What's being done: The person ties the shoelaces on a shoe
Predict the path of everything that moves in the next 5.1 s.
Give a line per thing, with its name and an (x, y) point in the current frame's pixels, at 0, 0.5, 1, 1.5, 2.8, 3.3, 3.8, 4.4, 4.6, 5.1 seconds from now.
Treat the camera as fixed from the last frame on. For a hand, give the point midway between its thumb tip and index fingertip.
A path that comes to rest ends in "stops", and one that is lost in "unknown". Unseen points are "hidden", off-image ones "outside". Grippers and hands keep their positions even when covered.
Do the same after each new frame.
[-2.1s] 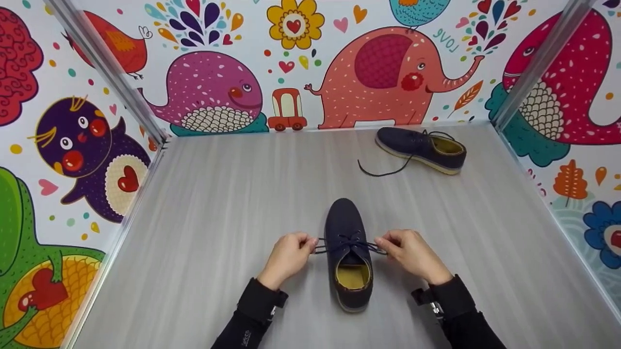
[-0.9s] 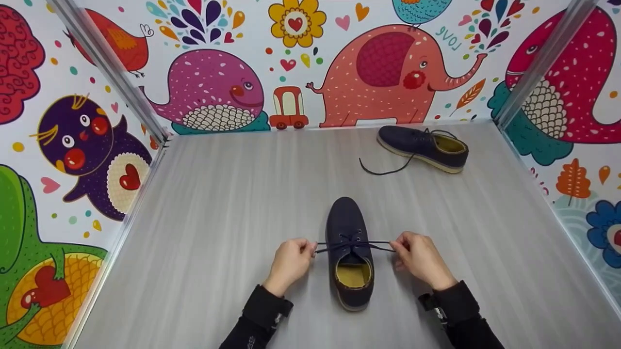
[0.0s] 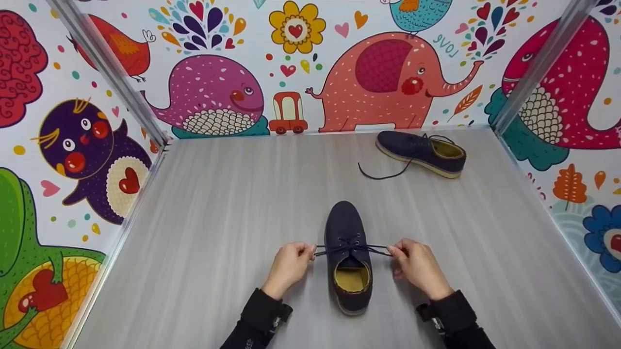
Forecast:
navy shoe with yellow lining: (348, 258) (348, 258) (348, 257) (337, 224) (322, 168) stops
navy shoe with yellow lining: (421, 153) (421, 153) (421, 153) (421, 153) (421, 153) (421, 153) (418, 151) (417, 161) (413, 168) (376, 213)
left hand: (314, 257) (329, 269) (338, 282) (329, 244) (315, 181) (311, 187) (316, 207) (336, 223) (350, 224) (369, 217)
right hand: (390, 255) (377, 275) (365, 285) (349, 247) (332, 183) (360, 174) (451, 146) (438, 172) (433, 179) (398, 225)

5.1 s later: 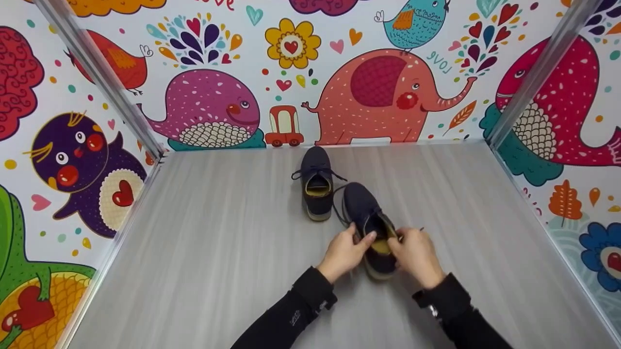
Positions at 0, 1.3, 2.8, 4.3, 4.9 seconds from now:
navy shoe with yellow lining: (370, 229) (354, 275) stops
left hand: (363, 233) (335, 266) (287, 253) (367, 213) (333, 221)
right hand: (393, 242) (369, 281) (422, 269) (435, 250) (350, 199)

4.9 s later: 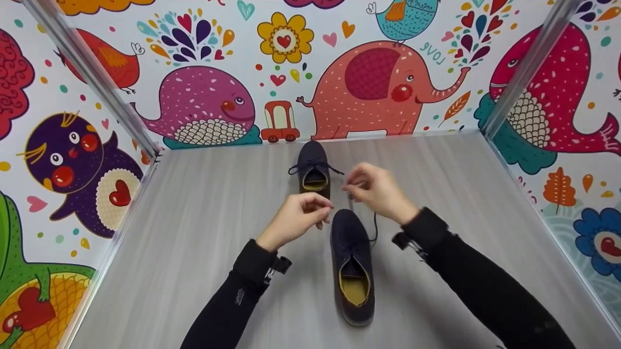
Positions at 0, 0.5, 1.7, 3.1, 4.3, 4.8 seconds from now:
left hand: (330, 214) (333, 236) (314, 248) (335, 243) (316, 248) (332, 256)
right hand: (347, 192) (358, 224) (430, 237) (353, 250) (403, 256) (373, 258)

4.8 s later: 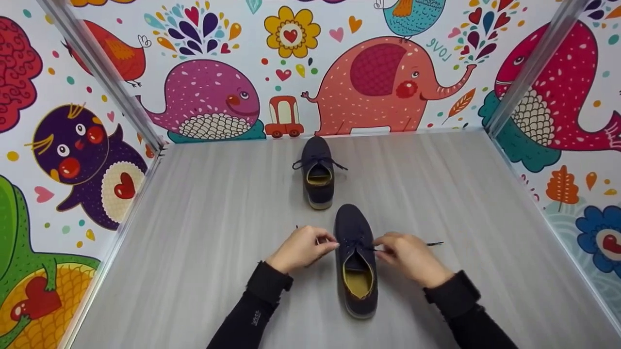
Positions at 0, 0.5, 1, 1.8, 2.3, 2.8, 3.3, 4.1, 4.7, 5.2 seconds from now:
left hand: (337, 250) (335, 258) (314, 258) (321, 225) (335, 186) (342, 228) (344, 233) (342, 242) stops
right hand: (377, 252) (378, 256) (395, 255) (391, 261) (391, 263) (392, 264) (381, 261) (373, 251) (378, 257) (389, 215)

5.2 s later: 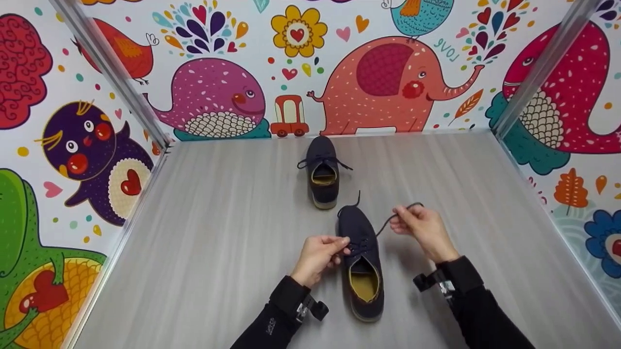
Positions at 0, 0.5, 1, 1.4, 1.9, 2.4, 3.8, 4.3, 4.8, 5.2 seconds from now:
left hand: (349, 245) (349, 245) (350, 245) (347, 243) (340, 245) (334, 263) (332, 243) (343, 253) (354, 255) (349, 242)
right hand: (393, 215) (326, 213) (343, 232) (348, 258) (352, 249) (360, 235) stops

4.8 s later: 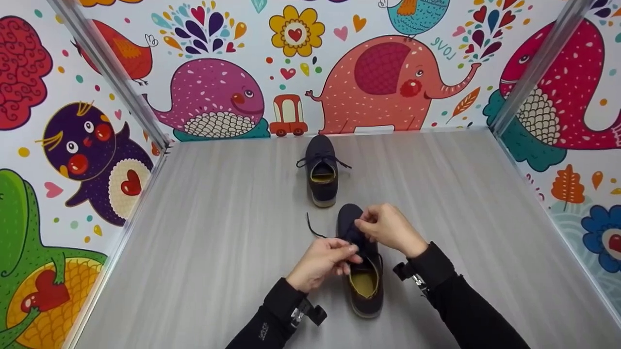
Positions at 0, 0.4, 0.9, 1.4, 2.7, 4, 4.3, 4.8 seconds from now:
left hand: (354, 252) (348, 240) (359, 260) (352, 246) (348, 238) stops
right hand: (358, 231) (358, 231) (361, 231) (359, 234) (356, 235) (368, 246) (360, 244) (355, 244)

